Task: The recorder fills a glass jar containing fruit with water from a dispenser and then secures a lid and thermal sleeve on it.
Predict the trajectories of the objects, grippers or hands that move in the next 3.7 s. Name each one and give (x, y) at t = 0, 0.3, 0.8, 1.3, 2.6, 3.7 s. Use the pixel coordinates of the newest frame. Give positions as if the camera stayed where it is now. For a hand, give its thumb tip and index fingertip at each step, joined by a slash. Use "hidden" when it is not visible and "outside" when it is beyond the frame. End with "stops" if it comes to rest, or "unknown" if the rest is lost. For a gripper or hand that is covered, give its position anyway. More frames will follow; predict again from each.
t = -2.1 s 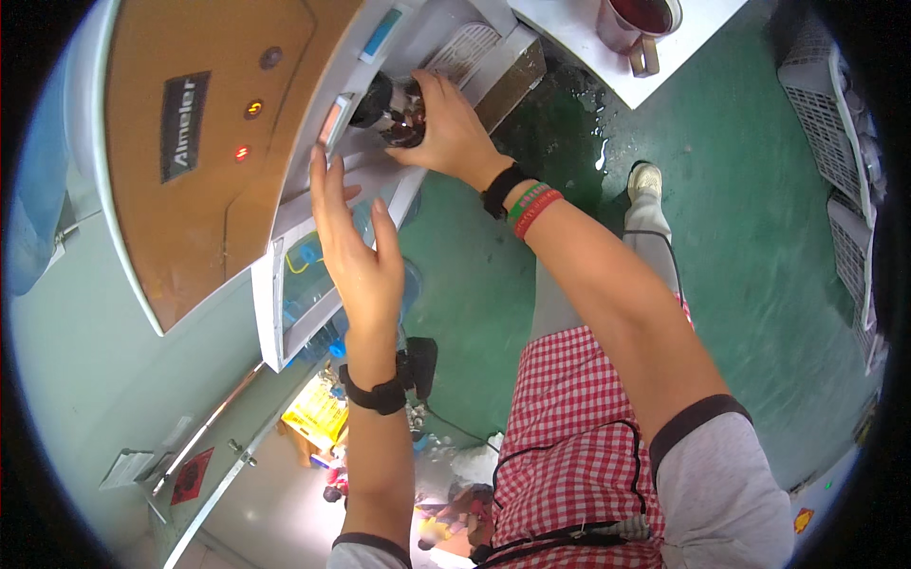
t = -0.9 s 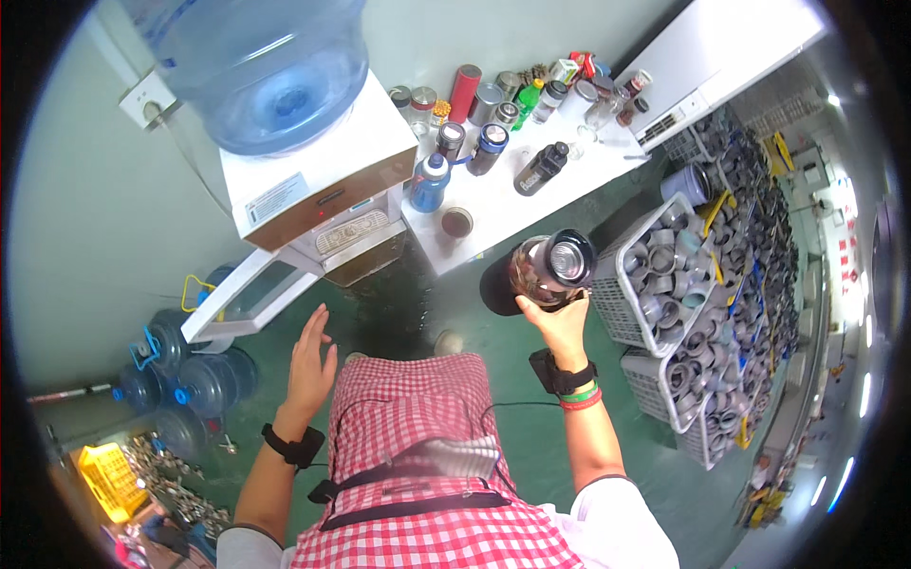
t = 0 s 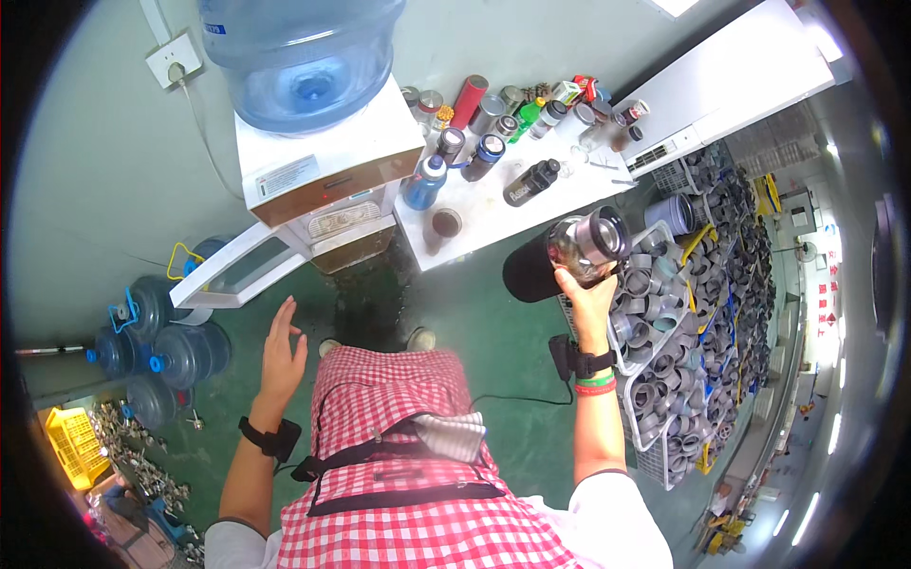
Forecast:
glass jar with black sleeve: (565, 256) (590, 256) (650, 247) (635, 235) (601, 204) (616, 219)
right hand: (555, 270)/(583, 242) (583, 270)/(610, 243) (679, 255)/(683, 221) (650, 249)/(655, 204) (583, 224)/(610, 189) (617, 236)/(632, 214)

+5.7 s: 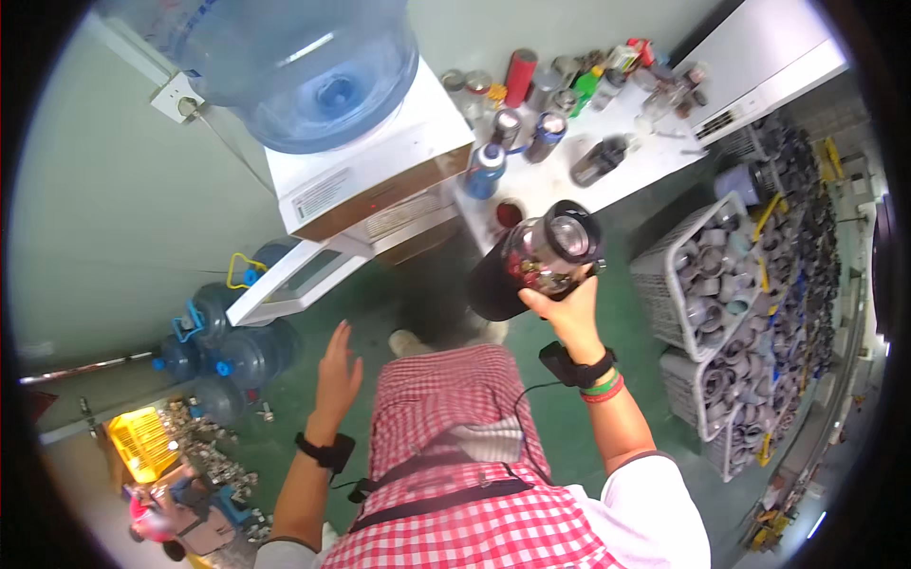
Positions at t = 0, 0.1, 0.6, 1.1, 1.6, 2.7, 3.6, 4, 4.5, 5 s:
glass jar with black sleeve: (534, 262) (478, 271) (394, 244) (386, 233) (388, 233) (382, 232) (699, 292) (758, 288) (746, 240) (675, 167)
left hand: (352, 363)/(340, 327) (360, 341)/(352, 303) (368, 265)/(367, 232) (364, 262)/(365, 230) (365, 265)/(366, 233) (361, 279)/(360, 247) (426, 341)/(424, 306) (497, 345)/(495, 310) (508, 305)/(508, 268) (525, 253)/(517, 219)
right hand: (518, 296)/(545, 244) (454, 303)/(485, 254) (382, 267)/(409, 233) (365, 245)/(393, 213) (365, 245)/(394, 212) (369, 252)/(397, 220) (673, 309)/(702, 280) (738, 299)/(758, 272) (727, 258)/(742, 236) (657, 183)/(679, 172)

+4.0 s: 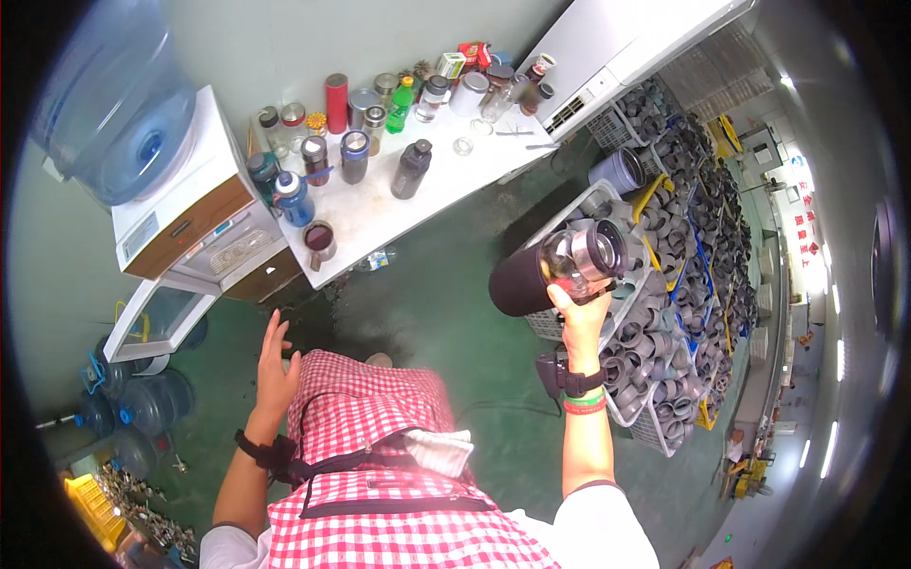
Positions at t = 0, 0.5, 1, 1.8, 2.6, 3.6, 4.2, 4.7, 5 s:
glass jar with black sleeve: (558, 269) (563, 206) (494, 146) (436, 117) stops
small clear jar lid: (463, 145) (463, 145) (463, 145) (463, 145) (462, 159) (441, 109) (443, 113) stops
left hand: (295, 356)/(286, 322) (306, 317)/(301, 282) (315, 266)/(308, 235) (374, 327)/(345, 308) (395, 310)/(366, 293) (417, 319)/(388, 315) (412, 330)/(382, 328) (437, 352)/(408, 356) (450, 350)/(424, 357)
right hand: (546, 285)/(578, 251) (547, 243)/(571, 216) (480, 178)/(510, 164) (424, 151)/(448, 128) (461, 172)/(460, 154) (450, 120)/(435, 100) (443, 124)/(439, 99) (455, 123)/(432, 99) (451, 124)/(432, 102)

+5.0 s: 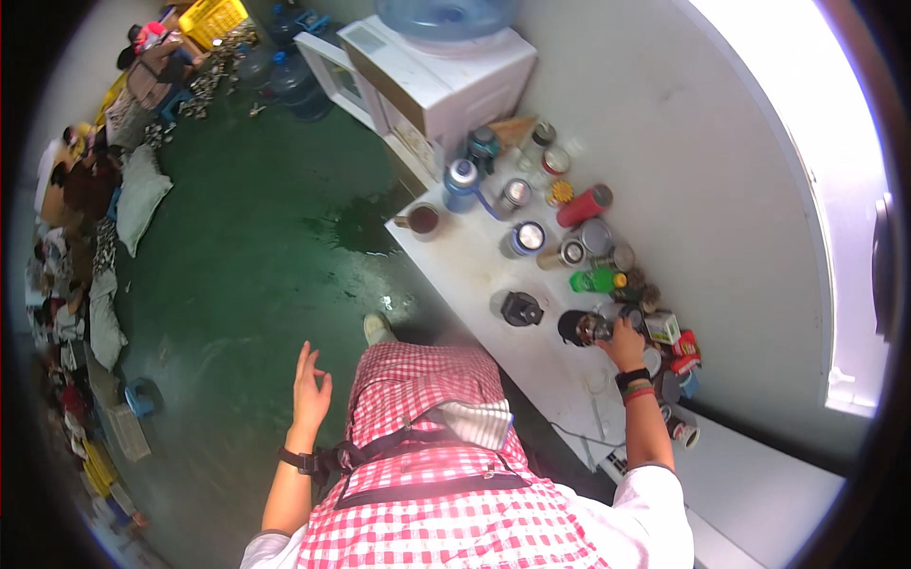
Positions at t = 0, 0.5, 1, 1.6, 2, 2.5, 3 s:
left hand: (325, 377)/(315, 351) (317, 414)/(322, 375) (280, 468)/(323, 465) (269, 460)/(281, 454) (279, 459)/(299, 447) (272, 468)/(276, 463) (217, 504)/(230, 472)
right hand: (595, 346)/(617, 319) (551, 318)/(569, 282) (355, 459)/(337, 438) (334, 472)/(319, 458) (347, 481)/(354, 467) (307, 497)/(314, 489) (290, 475)/(292, 460)

